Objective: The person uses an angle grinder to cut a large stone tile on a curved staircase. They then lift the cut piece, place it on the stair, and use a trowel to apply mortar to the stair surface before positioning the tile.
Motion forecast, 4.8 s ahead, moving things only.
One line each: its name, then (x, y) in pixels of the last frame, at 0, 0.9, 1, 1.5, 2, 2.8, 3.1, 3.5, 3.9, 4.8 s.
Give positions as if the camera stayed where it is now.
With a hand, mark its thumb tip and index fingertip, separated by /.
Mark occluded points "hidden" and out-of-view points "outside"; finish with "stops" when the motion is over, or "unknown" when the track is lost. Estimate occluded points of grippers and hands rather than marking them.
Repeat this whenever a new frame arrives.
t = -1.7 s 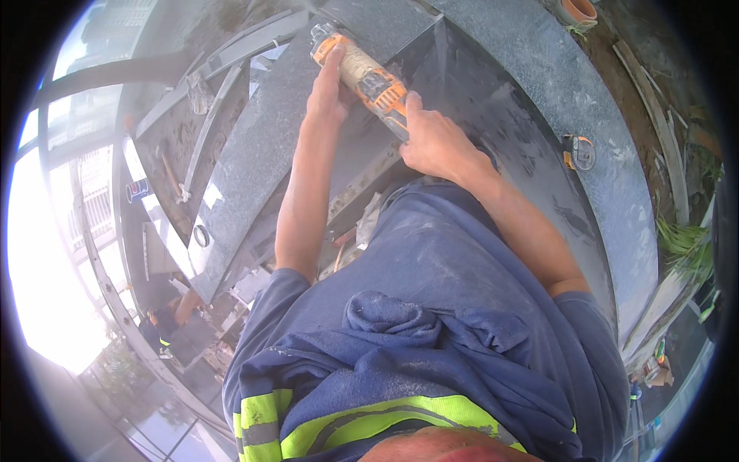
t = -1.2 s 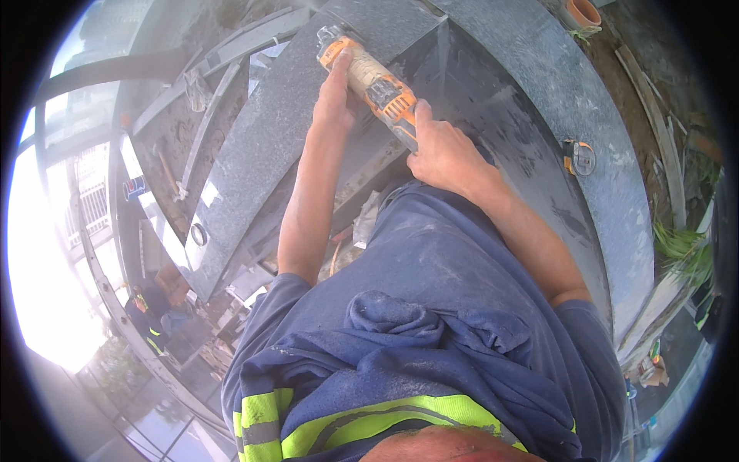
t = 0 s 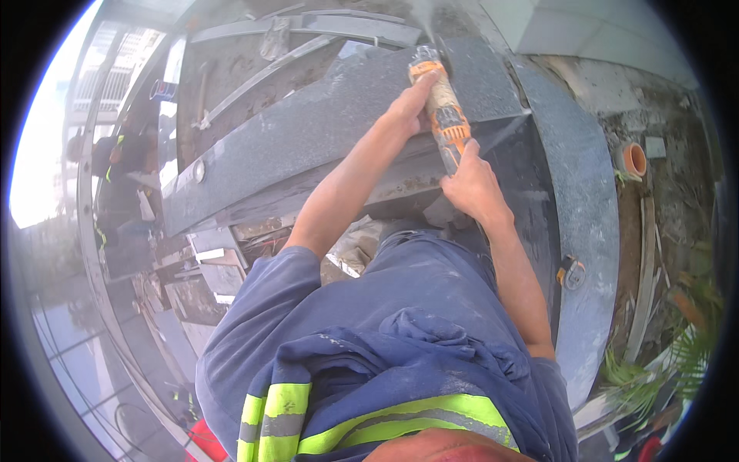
orange angle grinder: (443, 109) (453, 110) (455, 117) (445, 118) (443, 114) (450, 137) (443, 117) (449, 137) (452, 144) (446, 128)
left hand: (435, 73)/(443, 84) (450, 78)/(456, 95) (451, 82)/(456, 99) (438, 84)/(443, 93) (435, 77)/(438, 88) (442, 97)/(449, 104) (433, 80)/(438, 87) (440, 97)/(445, 102) (444, 105)/(448, 112) (438, 88)/(444, 94)
right hand: (452, 178)/(472, 152) (458, 188)/(479, 158) (460, 194)/(482, 163) (455, 196)/(472, 170) (453, 187)/(470, 159) (457, 219)/(480, 183) (453, 192)/(471, 161) (454, 220)/(476, 188) (457, 231)/(477, 200) (455, 208)/(473, 178)

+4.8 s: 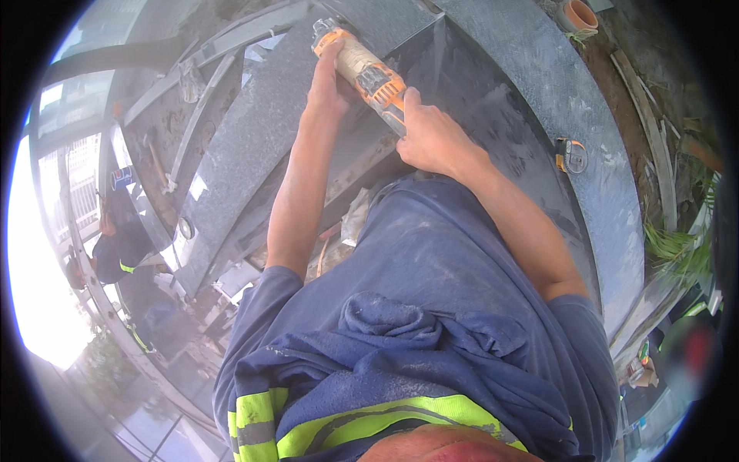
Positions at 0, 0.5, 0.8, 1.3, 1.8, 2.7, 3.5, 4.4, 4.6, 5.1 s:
orange angle grinder: (364, 72) (376, 84) (372, 80) (361, 69) (376, 86) (364, 69) (373, 79) (370, 75) (369, 76) (384, 91)
left hand: (337, 41)/(351, 43) (349, 53)/(363, 54) (345, 49)/(358, 51) (337, 39)/(348, 41) (350, 52)/(365, 54) (341, 41)/(354, 45) (347, 48)/(359, 50) (347, 48)/(360, 50) (345, 46)/(358, 48) (357, 59)/(374, 61)
right hand: (410, 142)/(417, 104) (425, 165)/(432, 127) (419, 156)/(426, 116) (405, 137)/(411, 101) (423, 165)/(429, 129) (405, 144)/(414, 110) (419, 156)/(426, 117) (415, 149)/(422, 112) (414, 147)/(422, 111) (433, 174)/(442, 128)

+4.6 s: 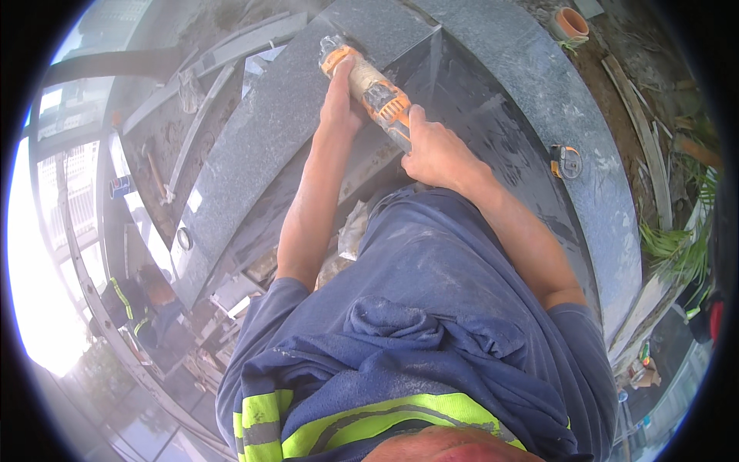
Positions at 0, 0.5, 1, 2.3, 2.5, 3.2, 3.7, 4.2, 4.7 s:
orange angle grinder: (369, 88) (385, 102) (377, 93) (379, 97) (378, 92) (384, 98) (384, 99) (388, 105) (384, 98)
left hand: (346, 58)/(359, 61) (359, 71)/(375, 74) (353, 63)/(365, 67) (358, 66)/(371, 68) (356, 61)/(367, 64) (359, 67)/(374, 73) (364, 63)/(371, 67) (368, 68)/(374, 72) (365, 62)/(369, 66)
right hand: (415, 157)/(421, 122) (434, 183)/(441, 139) (422, 167)/(428, 130) (424, 173)/(432, 135) (419, 163)/(426, 134) (426, 171)/(434, 136) (428, 173)/(436, 132) (431, 182)/(443, 140) (422, 170)/(433, 131)

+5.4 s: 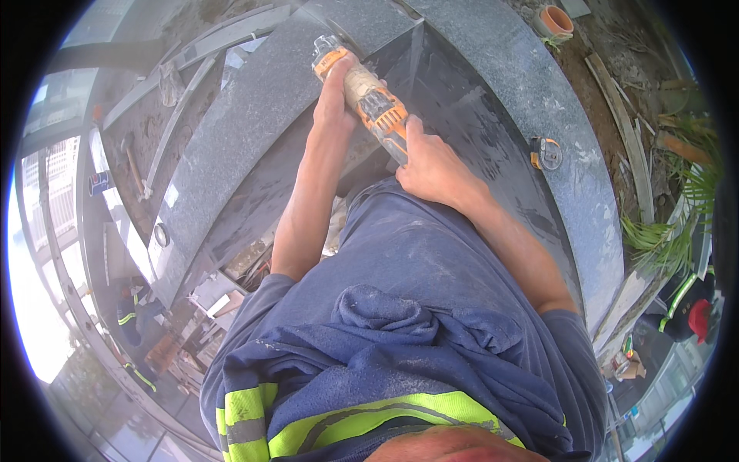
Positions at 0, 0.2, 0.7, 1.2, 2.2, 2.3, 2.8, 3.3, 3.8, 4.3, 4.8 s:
orange angle grinder: (366, 94) (364, 91) (366, 93) (369, 96) (426, 78) (451, 60) (530, 56) (533, 51) (524, 39) (533, 34) (571, 243)
dark grey stone tile offcut: (364, 18) (364, 18) (364, 18) (364, 18) (364, 18) (364, 18) (364, 27) (361, 23) outside (170, 93) (266, 180)
left hand: (351, 58)/(354, 63) (348, 56)/(352, 61) (350, 57)/(354, 63) (350, 59)/(355, 64) (415, 26)/(424, 30) (438, 17)/(441, 25) outside/(323, 7) outside outside (121, 103)/(138, 118) (255, 176)/(232, 185)
right hand: (407, 171)/(418, 131) (405, 164)/(415, 127) (407, 167)/(417, 130) (409, 169)/(419, 126) (429, 166)/(424, 148) (446, 148)/(444, 138) (506, 128)/(508, 123) (515, 117)/(516, 110) (516, 114)/(516, 106) (503, 114)/(506, 107) (480, 286)/(495, 280)

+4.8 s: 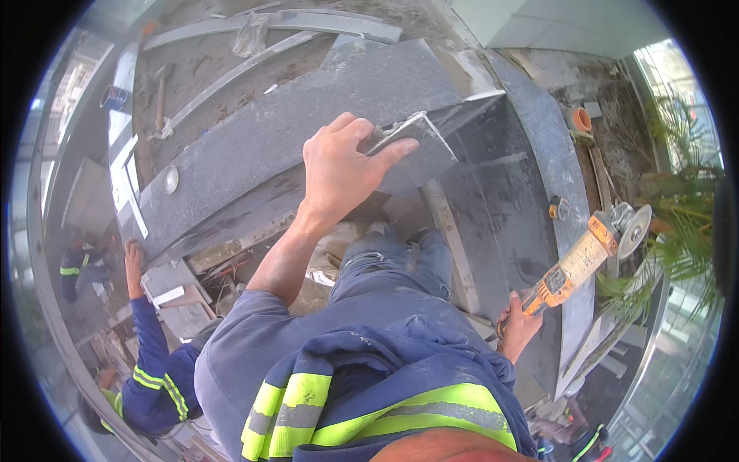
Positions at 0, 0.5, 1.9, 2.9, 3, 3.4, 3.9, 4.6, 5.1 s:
orange angle grinder: (577, 264) (541, 319) (379, 370) (388, 362) (389, 363) (388, 366) (388, 366) hidden hidden
dark grey stone tile offcut: (410, 152) (400, 187) (423, 263) (413, 290) (414, 291) (390, 318) (393, 326) (427, 248) (409, 213)
left hand: (397, 146)/(357, 147) (442, 193)/(418, 170) (444, 305)/(429, 291) (429, 334)/(419, 327) (428, 335)/(419, 327) (413, 358)/(413, 350) (417, 326)/(395, 324) (354, 263)/(343, 254) (369, 271)/(367, 263)
right hand: (516, 293)/(525, 291) (483, 332)/(493, 327) (358, 354)/(357, 354) (371, 349)/(369, 354) (369, 351)/(368, 356) (384, 344)/(377, 330) (409, 355)/(404, 344) (456, 269)/(446, 270) (450, 285)/(445, 284)

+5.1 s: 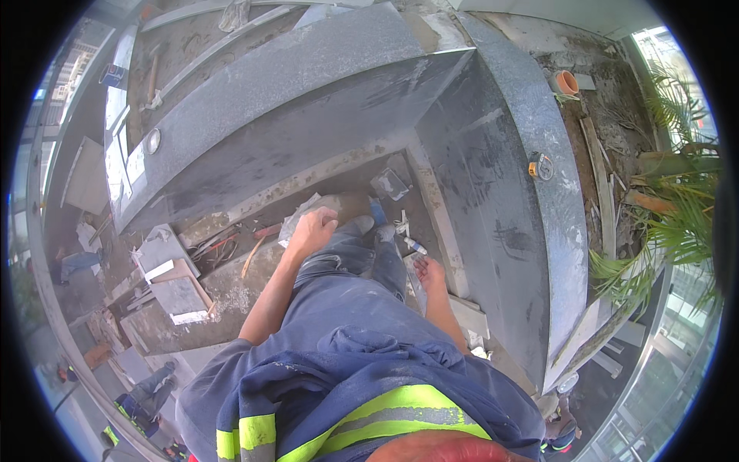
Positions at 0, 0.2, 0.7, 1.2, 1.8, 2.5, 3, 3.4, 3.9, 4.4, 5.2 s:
small thin stone shim: hidden hidden hidden (172, 107) (172, 107) (178, 111) (279, 5) (302, 23) (306, 26) (307, 30) (307, 35)
left hand: (332, 220)/(332, 213) (326, 202)/(324, 193) (308, 84)/(307, 77) (277, 24)/(274, 17) (169, 102)/(170, 103) (169, 131)/(168, 130) (273, 18)/(280, 12) (298, 28)/(305, 25) (303, 30)/(312, 25) (305, 29)/(309, 29) (322, 19)/(325, 15)
right hand: (425, 257)/(420, 256) (433, 248)/(430, 245) (449, 209)/(447, 214) (385, 28)/(389, 31) (351, 14)/(357, 16) (357, 13)/(360, 13) (329, 11)/(333, 5) (327, 17)/(330, 10) (328, 16)/(332, 11) (329, 12)/(331, 11) (335, 13)/(332, 13)

